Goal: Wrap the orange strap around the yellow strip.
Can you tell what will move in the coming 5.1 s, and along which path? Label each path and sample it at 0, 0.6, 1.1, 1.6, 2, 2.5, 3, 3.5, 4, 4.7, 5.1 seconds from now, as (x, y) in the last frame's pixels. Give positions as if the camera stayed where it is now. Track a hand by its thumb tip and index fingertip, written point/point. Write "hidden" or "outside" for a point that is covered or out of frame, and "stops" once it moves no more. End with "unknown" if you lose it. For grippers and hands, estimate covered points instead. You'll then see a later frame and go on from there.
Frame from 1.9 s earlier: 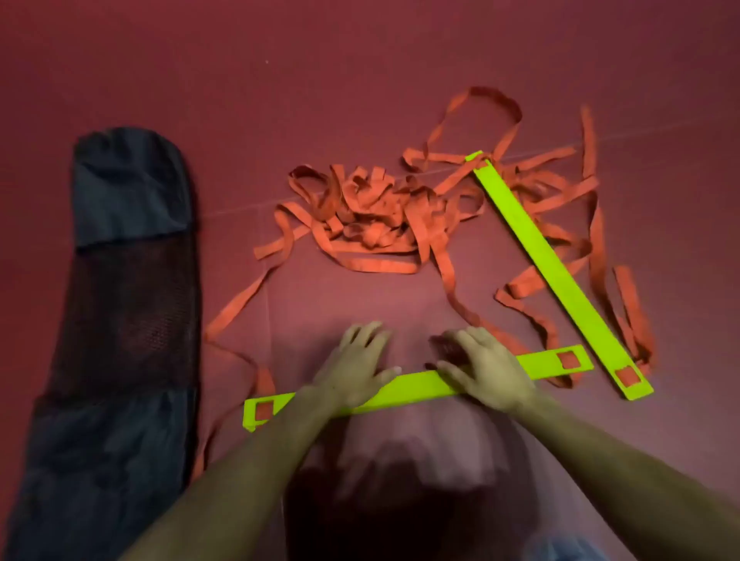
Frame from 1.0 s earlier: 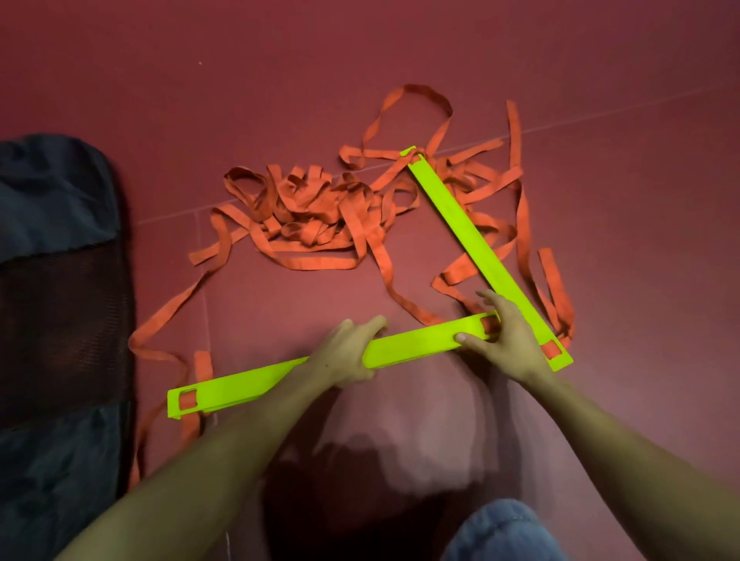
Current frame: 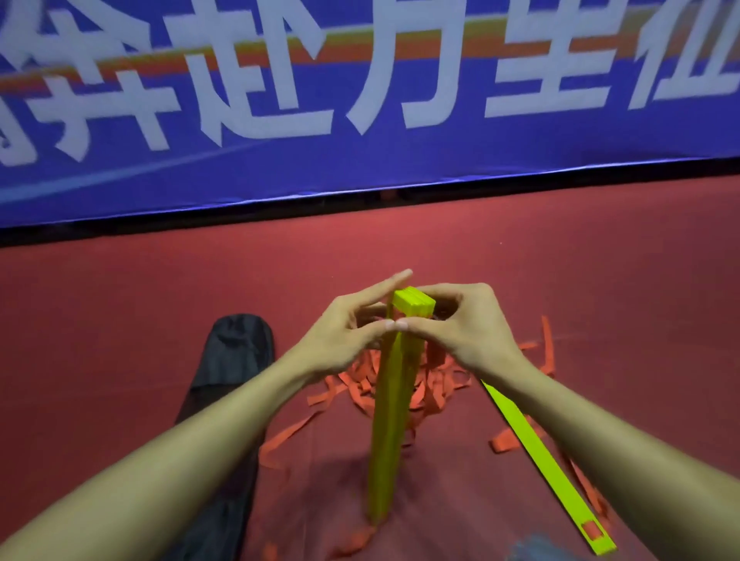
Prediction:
stack of yellow strips: (393, 399) (361, 442) (352, 453) (347, 449) (345, 445) (345, 444) (349, 449) (353, 456) (357, 449) (350, 447) (349, 463)
orange strap: (425, 376) (402, 390) (392, 390) (386, 389) (392, 382) (392, 367) (388, 362) (376, 359) (379, 343) (370, 343) (373, 336)
left hand: (393, 322)/(410, 271) (363, 334)/(371, 302) (371, 349)/(363, 315) (352, 343)/(355, 312) (339, 341)/(351, 324) (332, 339)/(347, 323) (331, 346)/(354, 335) (332, 342)/(355, 329) (392, 398)/(365, 301) (369, 381)/(356, 301) (365, 382)/(351, 299)
right hand: (394, 323)/(396, 302) (349, 366)/(349, 343) (348, 384)/(347, 361) (348, 383)/(349, 327) (354, 371)/(362, 349) (371, 359)/(374, 360) (372, 363)/(385, 357) (365, 364)/(338, 346) (369, 348)/(370, 335) (357, 357)/(357, 343) (370, 349)/(378, 342)

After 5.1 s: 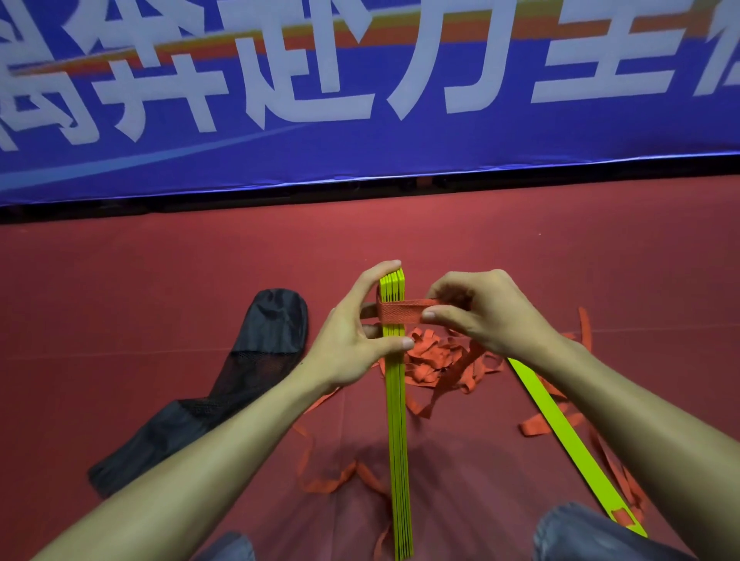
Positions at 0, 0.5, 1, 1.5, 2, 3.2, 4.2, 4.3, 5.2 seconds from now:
orange strap: (410, 312) (411, 312) (408, 311) (397, 289) (399, 318) (396, 318) (390, 322) stops
left hand: (412, 341)/(405, 260) (412, 349)/(403, 257) (416, 344)/(426, 246) (394, 311)/(397, 224) (411, 347)/(406, 264) (406, 341)/(386, 267) (408, 352)/(394, 275) (405, 351)/(392, 273) (397, 351)/(405, 279)
right hand: (420, 311)/(427, 305) (422, 302)/(426, 302) (422, 304)/(407, 288) (407, 284)/(397, 222) (405, 315)/(402, 270) (407, 322)/(411, 313) (397, 319)/(400, 322) (403, 320)/(403, 321) (400, 323)/(416, 319)

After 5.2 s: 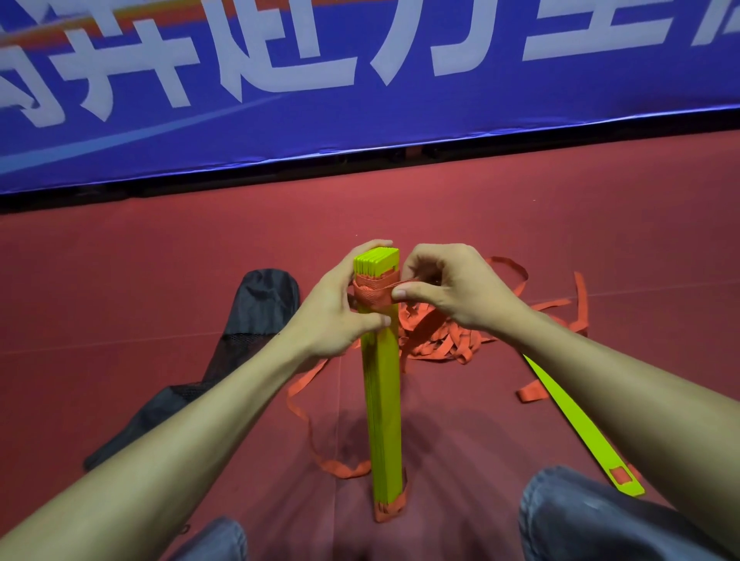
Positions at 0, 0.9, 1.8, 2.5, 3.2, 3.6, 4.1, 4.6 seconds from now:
stack of yellow strips: (383, 382) (391, 379) (388, 368) (380, 358) (408, 356) (396, 338) (390, 351) (388, 351)
orange strap: (379, 291) (389, 270) (367, 232) (363, 238) (390, 246) (382, 227) (389, 210) (372, 225)
left hand: (389, 321)/(394, 243) (387, 303)/(401, 221) (397, 280)/(358, 158) (387, 282)/(351, 173) (409, 306)/(408, 158) (398, 261)/(356, 136) (418, 265)/(363, 134) (393, 275)/(350, 155)
right hand: (391, 292)/(407, 286) (394, 270)/(399, 264) (351, 228)/(386, 221) (393, 234)/(408, 242) (408, 242)/(382, 219) (393, 231)/(377, 187) (366, 210)/(387, 190) (400, 219)/(411, 228)

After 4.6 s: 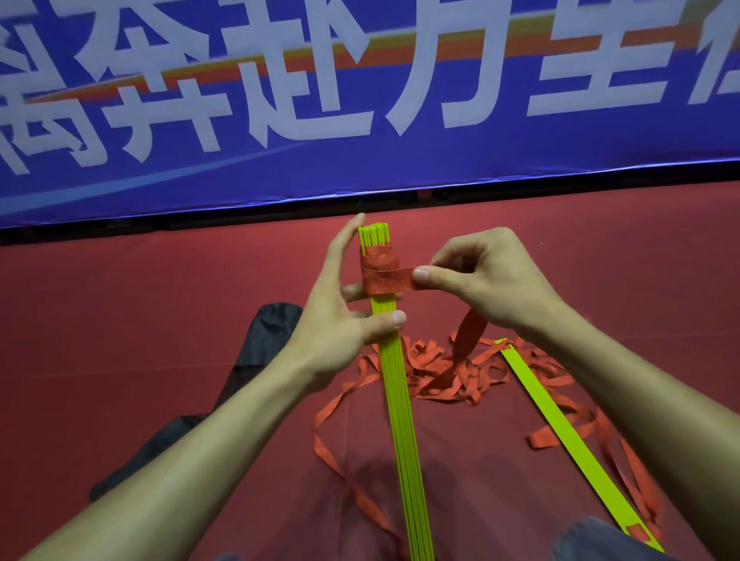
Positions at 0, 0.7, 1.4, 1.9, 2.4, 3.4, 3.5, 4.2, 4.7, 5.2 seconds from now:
stack of yellow strips: (397, 391) (402, 396) (396, 392) (379, 397) (400, 396) (385, 370) (391, 369) (398, 395) (381, 387) (399, 399)
left hand: (402, 319)/(368, 216) (401, 342)/(396, 229) (421, 323)/(379, 211) (401, 312)/(365, 211) (411, 329)/(378, 224) (402, 322)/(398, 213) (394, 318)/(379, 217) (403, 329)/(375, 223) (394, 319)/(357, 214) (399, 332)/(367, 227)
right hand: (410, 271)/(419, 279) (400, 283)/(405, 304) (387, 271)/(420, 288) (401, 273)/(426, 285) (409, 279)/(418, 288) (408, 277)/(400, 287) (400, 278)/(394, 287) (403, 288)/(398, 295) (391, 284)/(399, 293) (403, 287)/(413, 293)

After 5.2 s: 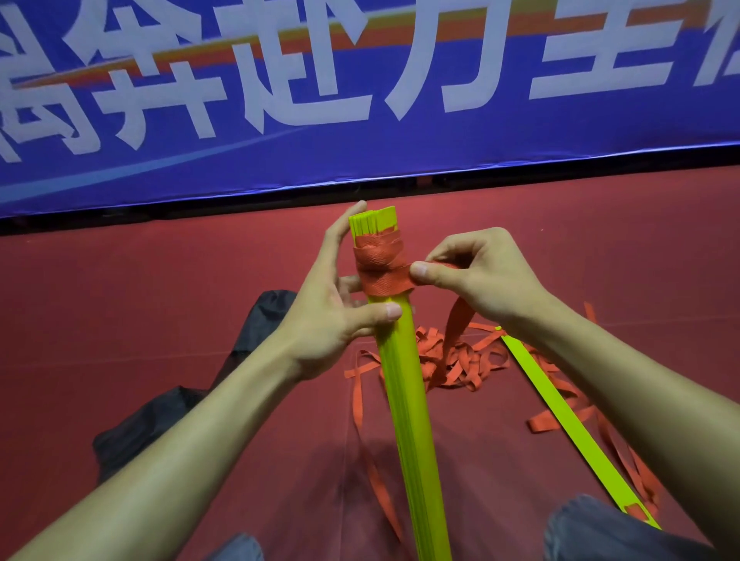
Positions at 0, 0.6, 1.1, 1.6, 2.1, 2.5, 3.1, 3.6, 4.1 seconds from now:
stack of yellow strips: (404, 382) (406, 380) (415, 361) (411, 379) (402, 387) (415, 377) (414, 377) (406, 359) (395, 369)
left hand: (403, 314)/(369, 208) (407, 317)/(398, 249) (391, 298)/(352, 197) (411, 315)/(365, 204) (405, 316)/(363, 209) (409, 323)/(381, 210) (414, 312)/(348, 198) (395, 294)/(363, 190) (415, 305)/(371, 198)
right hand: (406, 269)/(417, 275) (412, 269)/(392, 257) (404, 262)/(403, 275) (378, 273)/(415, 286) (408, 269)/(424, 283) (411, 279)/(422, 286) (413, 272)/(407, 267) (406, 265)/(403, 252) (377, 272)/(403, 282)

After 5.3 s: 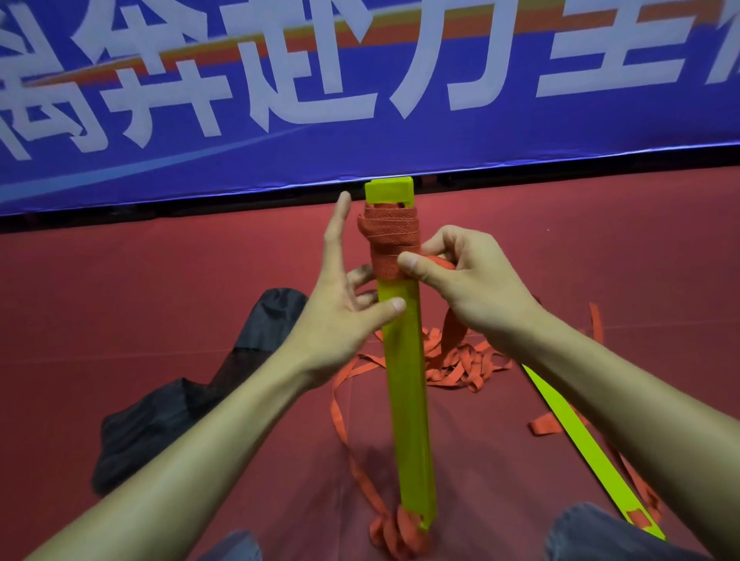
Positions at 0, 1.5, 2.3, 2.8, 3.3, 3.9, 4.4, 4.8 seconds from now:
stack of yellow strips: (406, 356) (414, 354) (408, 367) (411, 373) (399, 348) (413, 366) (412, 363) (390, 348)
orange strap: (391, 242) (404, 237) (394, 246) (384, 257) (391, 245) (391, 253) (403, 235) (401, 234)
left hand: (405, 302)/(354, 197) (432, 317)/(364, 198) (416, 318)/(384, 219) (408, 340)/(395, 233) (426, 313)/(366, 201) (413, 329)/(392, 233) (418, 318)/(352, 203) (420, 316)/(374, 196)
right hand: (396, 256)/(419, 264) (409, 258)/(434, 265) (419, 262)/(433, 273) (408, 274)/(409, 290) (385, 274)/(418, 281) (416, 274)/(418, 270) (410, 260)/(432, 277) (397, 264)/(426, 279)

